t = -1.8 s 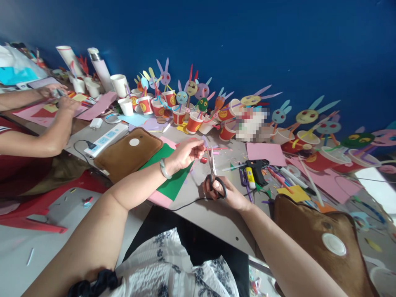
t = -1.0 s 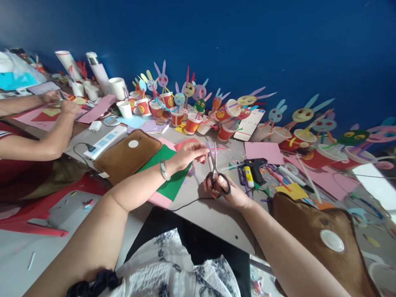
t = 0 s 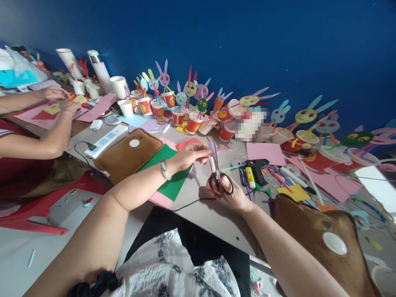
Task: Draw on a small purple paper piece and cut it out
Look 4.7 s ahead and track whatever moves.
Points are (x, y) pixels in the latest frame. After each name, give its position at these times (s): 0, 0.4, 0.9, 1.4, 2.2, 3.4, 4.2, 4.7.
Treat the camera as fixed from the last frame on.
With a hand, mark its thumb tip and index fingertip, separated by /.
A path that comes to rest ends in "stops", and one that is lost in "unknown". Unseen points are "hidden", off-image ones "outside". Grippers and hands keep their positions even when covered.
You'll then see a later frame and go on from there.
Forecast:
black-handled scissors: (217, 172) (217, 172) (218, 172) (238, 163) (233, 164) (234, 163) (231, 165) (216, 177)
small purple paper piece: (211, 148) (212, 148) (214, 152) (215, 162) (220, 167) (216, 163) (213, 156) (206, 145)
left hand: (215, 151)/(208, 155) (215, 152)/(208, 156) (217, 156)/(210, 159) (219, 164)/(212, 166) (223, 170)/(224, 171) (220, 164)/(214, 167) (217, 155)/(210, 159) (207, 143)/(202, 147)
right hand: (223, 176)/(216, 191) (221, 177)/(215, 191) (222, 176)/(216, 191) (219, 167)/(219, 172) (221, 170)/(221, 177) (224, 167)/(220, 172) (218, 171)/(218, 180) (222, 190)/(211, 200)

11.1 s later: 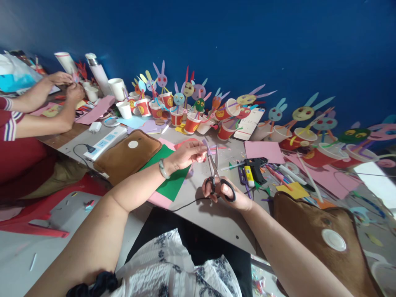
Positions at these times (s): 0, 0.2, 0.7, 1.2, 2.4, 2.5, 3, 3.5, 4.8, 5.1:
left hand: (209, 147)/(201, 152) (211, 151)/(206, 156) (210, 148)/(203, 153) (203, 141)/(196, 146) (204, 142)/(198, 146) (204, 142)/(198, 146) (205, 143)/(198, 147) (206, 146)/(198, 150) (204, 142)/(197, 149) (205, 142)/(197, 149)

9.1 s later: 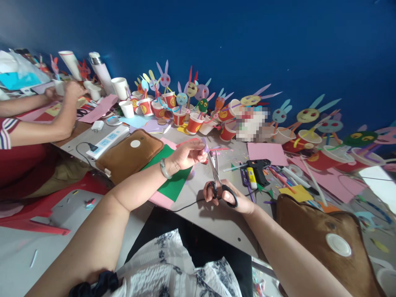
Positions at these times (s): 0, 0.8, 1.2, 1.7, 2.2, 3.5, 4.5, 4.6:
black-handled scissors: (217, 178) (217, 178) (217, 178) (236, 165) (240, 167) (227, 174) (236, 170) (243, 168)
small purple paper piece: (205, 146) (205, 145) (205, 145) (216, 162) (219, 167) (219, 171) (220, 167) (221, 168)
left hand: (207, 144)/(199, 149) (207, 143)/(199, 147) (207, 143)/(199, 148) (220, 161)/(213, 164) (225, 167)/(216, 170) stops
right hand: (225, 195)/(211, 202) (226, 195)/(212, 202) (226, 194)/(211, 202) (222, 176)/(218, 179) (217, 171)/(221, 175) (221, 173)/(224, 180) stops

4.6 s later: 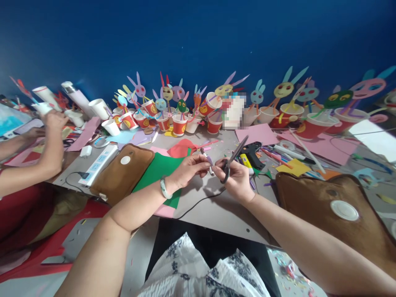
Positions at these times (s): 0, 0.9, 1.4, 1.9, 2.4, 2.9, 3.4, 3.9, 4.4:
black-handled scissors: (231, 159) (231, 156) (230, 157) (229, 157) (228, 157) (228, 156) (228, 156) (227, 158) (223, 161)
left hand: (212, 163)/(208, 165) (214, 164)/(207, 166) (215, 170)/(207, 166) (217, 170)/(206, 167) (215, 169)/(205, 167) (216, 170)/(207, 167) (218, 171)/(207, 164) (213, 161)/(205, 164) (212, 163)/(205, 165)

